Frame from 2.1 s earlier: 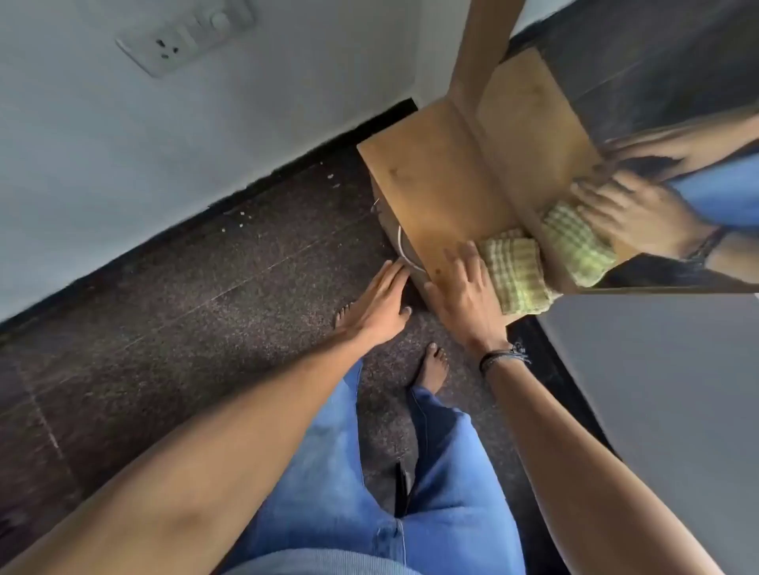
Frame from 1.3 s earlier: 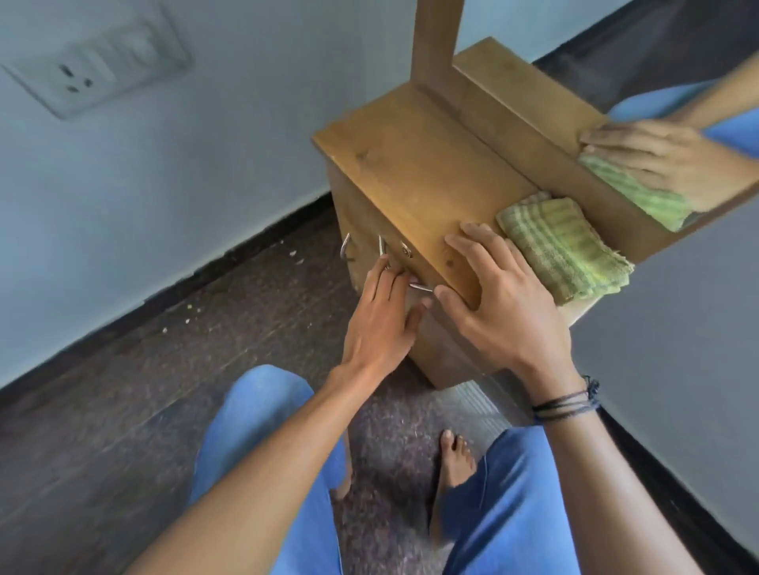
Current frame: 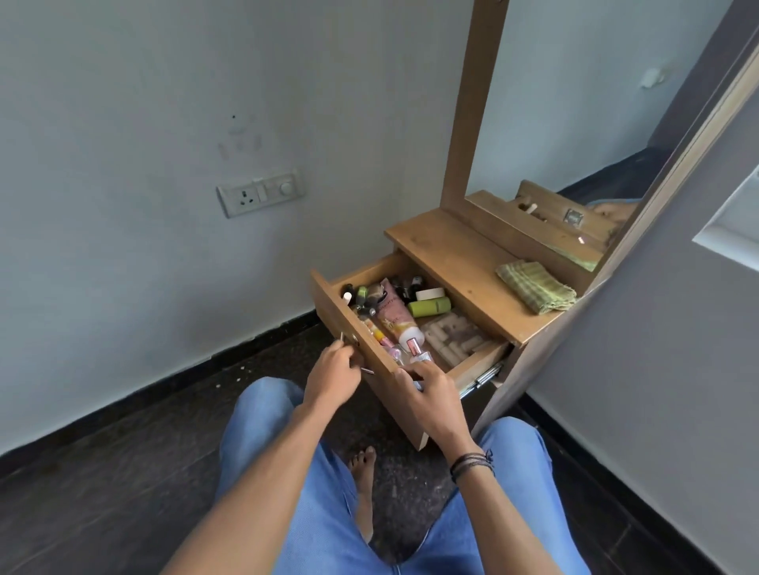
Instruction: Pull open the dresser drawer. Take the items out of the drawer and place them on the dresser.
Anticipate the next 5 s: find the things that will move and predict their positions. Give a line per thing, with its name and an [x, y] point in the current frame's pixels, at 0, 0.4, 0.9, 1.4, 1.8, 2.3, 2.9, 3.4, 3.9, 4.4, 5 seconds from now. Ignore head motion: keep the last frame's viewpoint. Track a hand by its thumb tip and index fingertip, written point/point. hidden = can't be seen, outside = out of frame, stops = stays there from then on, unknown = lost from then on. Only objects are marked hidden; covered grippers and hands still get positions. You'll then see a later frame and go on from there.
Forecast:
wooden dresser drawer: [403, 332] [395, 345] [397, 337] [390, 331] [400, 340] stops
flat patterned makeup box: [453, 338] [453, 338] [453, 338] [453, 338] [453, 338] [453, 338] [448, 331] [441, 334] [419, 303] [436, 256] [449, 231]
left hand: [353, 361]/[359, 362] [343, 332]/[342, 329] [358, 347]/[363, 340] [362, 347]/[375, 348] [372, 336]/[388, 337] [425, 329]/[412, 330] [438, 325]/[429, 309] [431, 314]/[428, 304] [388, 285]/[391, 279] [411, 251]/[411, 246] [432, 244]/[422, 227]
right hand: [400, 367]/[397, 371] [380, 381]/[379, 390] [384, 384]/[379, 390] [381, 384]/[379, 390] [437, 346]/[433, 348] [450, 357]/[451, 351] [448, 359]/[451, 346] [449, 350]/[455, 339] [412, 339]/[431, 312] [438, 274]/[451, 259] [444, 247]/[457, 244]

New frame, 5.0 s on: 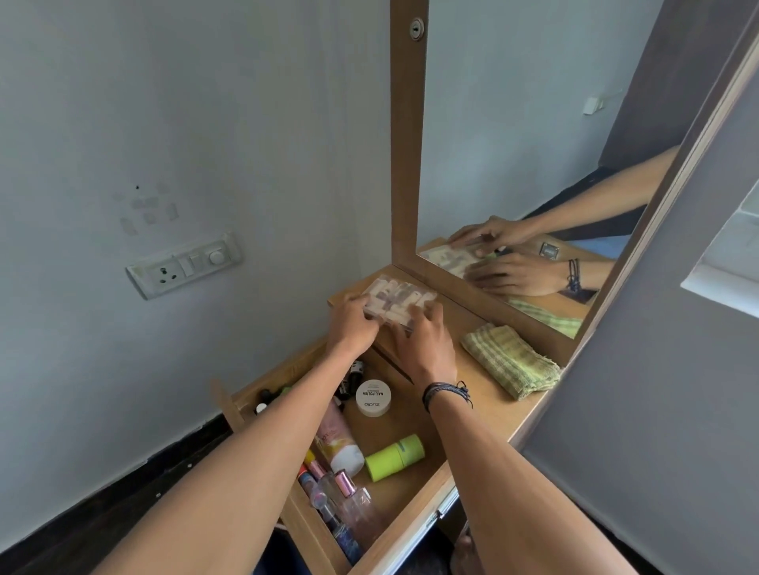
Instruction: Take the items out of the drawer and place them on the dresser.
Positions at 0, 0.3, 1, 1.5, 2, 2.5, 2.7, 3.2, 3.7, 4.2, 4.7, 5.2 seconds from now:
pink lotion tube: [337, 439] [337, 439] [337, 439] [337, 439] [337, 439] [319, 433] [320, 434] [328, 433] [334, 419] [337, 424] [351, 392] [342, 394]
left hand: [381, 316]/[368, 296] [376, 300]/[369, 282] [362, 312]/[357, 281] [306, 398]/[312, 371] [289, 399]/[291, 367] [294, 401]/[295, 371] [295, 401]/[297, 371] [297, 405]/[298, 375] [302, 398]/[303, 369] [307, 405]/[310, 375] [312, 397]/[309, 375] [306, 401]/[299, 369]
right hand: [393, 322]/[410, 314] [408, 319]/[408, 308] [407, 322]/[409, 297] [408, 331]/[394, 324] [340, 444]/[348, 420] [327, 468]/[344, 429] [335, 461]/[346, 424] [352, 431]/[370, 415] [353, 423]/[368, 412] [358, 425]/[370, 415] [392, 408]/[402, 399] [393, 404]/[399, 395]

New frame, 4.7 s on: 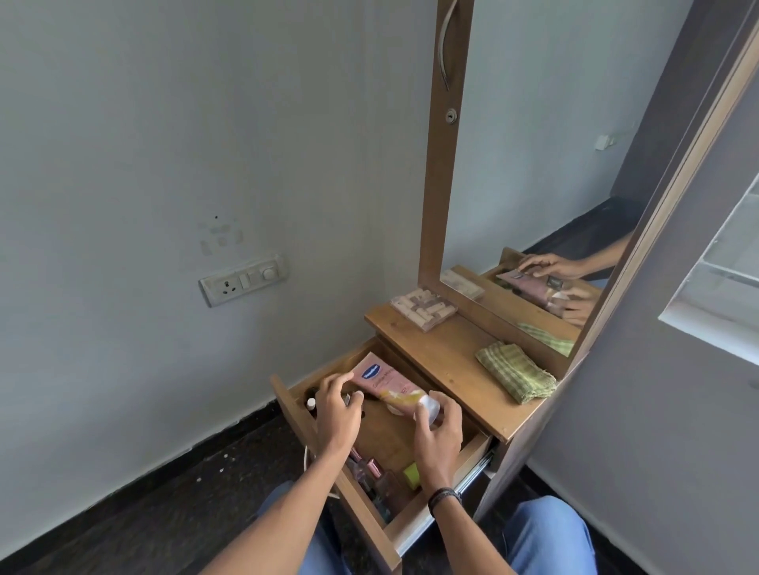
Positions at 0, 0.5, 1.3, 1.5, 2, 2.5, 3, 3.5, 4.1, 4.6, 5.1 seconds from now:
pink lotion tube: [394, 387] [387, 387] [385, 383] [385, 383] [384, 382] [405, 339] [442, 304] [441, 302] [438, 296] [430, 297] [431, 299]
left hand: [356, 392]/[354, 375] [351, 395]/[346, 369] [348, 394]/[341, 364] [348, 393]/[339, 364] [350, 393]/[341, 362] [375, 366]/[356, 330] [419, 325]/[410, 301] [428, 322]/[421, 297] [372, 367]/[369, 341] [357, 400]/[361, 377] [358, 401]/[360, 381]
right hand: [421, 404]/[428, 397] [422, 400]/[426, 394] [399, 409]/[429, 389] [400, 409]/[430, 390] [401, 408]/[430, 390] [428, 364]/[447, 340] [453, 322]/[473, 311] [456, 325]/[473, 318] [459, 328]/[471, 318] [452, 333]/[453, 313] [452, 336]/[453, 313]

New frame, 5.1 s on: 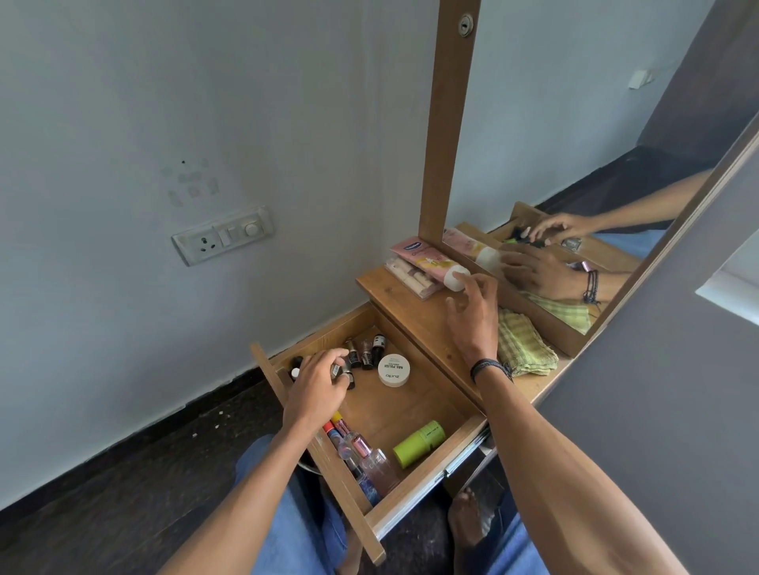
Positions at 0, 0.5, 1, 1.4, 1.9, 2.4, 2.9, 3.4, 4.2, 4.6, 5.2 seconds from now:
round white jar: [394, 370] [394, 370] [390, 372] [409, 331] [452, 305] [460, 295] stops
lime green bottle: [419, 443] [419, 443] [419, 443] [419, 443] [419, 443] [419, 443] [419, 443] [419, 443] [408, 457] [408, 450] [412, 356]
left hand: [345, 374]/[348, 353] [344, 375]/[350, 357] [345, 375]/[352, 363] [344, 374]/[352, 360] [345, 373]/[352, 362] [346, 374]/[351, 364] [346, 373]/[353, 363] [346, 375]/[352, 363] [346, 374]/[352, 362] [346, 376]/[354, 366] [359, 382]/[362, 372]
right hand: [453, 305]/[455, 280] [418, 339]/[412, 337] [390, 390]/[388, 366] [398, 349]/[416, 325] [455, 326]/[454, 310] [449, 324]/[455, 327] [446, 322]/[457, 322] [447, 325]/[451, 327] [402, 465]/[408, 432] [421, 444]/[410, 425] [409, 362]/[420, 359]

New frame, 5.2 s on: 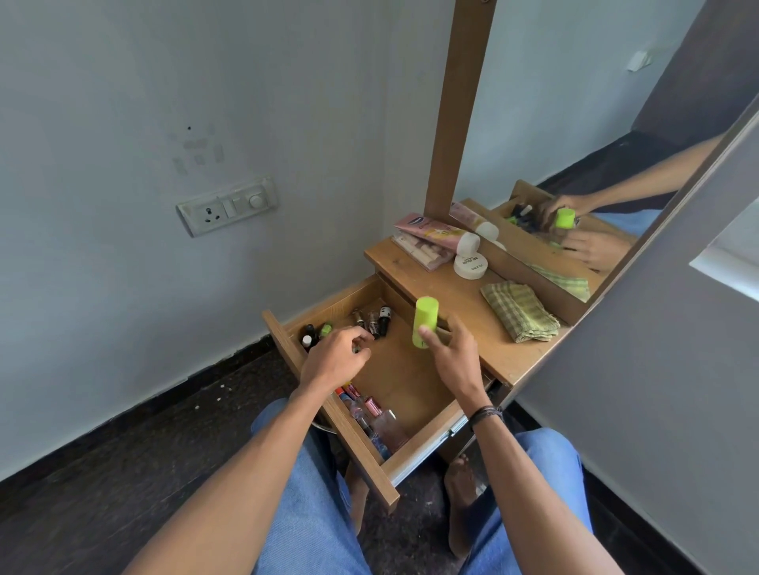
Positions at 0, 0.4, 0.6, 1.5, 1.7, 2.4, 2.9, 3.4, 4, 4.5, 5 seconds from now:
lime green bottle: [425, 321] [448, 274] [453, 263] [451, 248] stops
pink glass perfume bottle: [385, 426] [385, 426] [385, 426] [385, 426] [385, 426] [391, 408] [458, 284] [448, 270] stops
left hand: [370, 349]/[372, 340] [375, 355]/[376, 346] [375, 354]/[376, 346] [362, 354]/[375, 349] [354, 348]/[369, 345] [353, 345]/[363, 346] [367, 354]/[373, 355] [367, 353]/[373, 353] [351, 351]/[362, 351] [346, 355]/[356, 357] [349, 373]/[350, 373]
right hand: [420, 329]/[430, 327] [439, 279]/[458, 275] [447, 279]/[465, 264] [441, 289]/[437, 290] [385, 380]/[383, 366] [381, 417]/[389, 399] [448, 288]/[462, 275] [441, 287]/[461, 275] [434, 298]/[442, 299] [380, 440]/[365, 421] [363, 423]/[374, 408]

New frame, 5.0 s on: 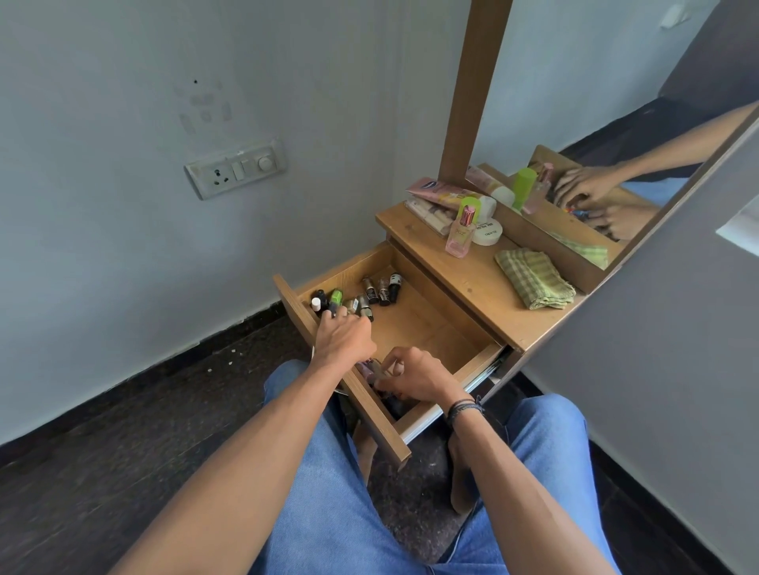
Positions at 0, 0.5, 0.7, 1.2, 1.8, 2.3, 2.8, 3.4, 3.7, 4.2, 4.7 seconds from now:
clear glass perfume bottle: [382, 372] [380, 371] [380, 367] [411, 324] [489, 241] [483, 231] stops
slim pink bottle with blue cap: hidden hidden hidden [375, 369] [377, 369] [384, 315] [382, 311] [384, 310] [408, 278] [454, 249] [455, 241]
slim blue bottle with black cap: [393, 405] [393, 405] [393, 405] [393, 405] [393, 405] [393, 405] [397, 397] [431, 318] [494, 243] stops
left hand: [360, 337]/[361, 337] [355, 344]/[364, 346] [358, 341]/[364, 343] [367, 340]/[369, 339] [381, 368]/[374, 365] [387, 320]/[383, 311] [383, 324]/[377, 314] [384, 320]/[378, 307] [416, 282]/[404, 270] [460, 258]/[450, 228] [460, 252]/[453, 229]
right hand: [374, 384]/[385, 371] [377, 378]/[379, 367] [371, 370]/[385, 363] [405, 332]/[417, 326] [482, 247]/[496, 244] [495, 254]/[498, 244] [390, 380]/[394, 364] [426, 316]/[433, 295] [484, 253]/[498, 233] [475, 260]/[491, 248] [476, 266]/[489, 251]

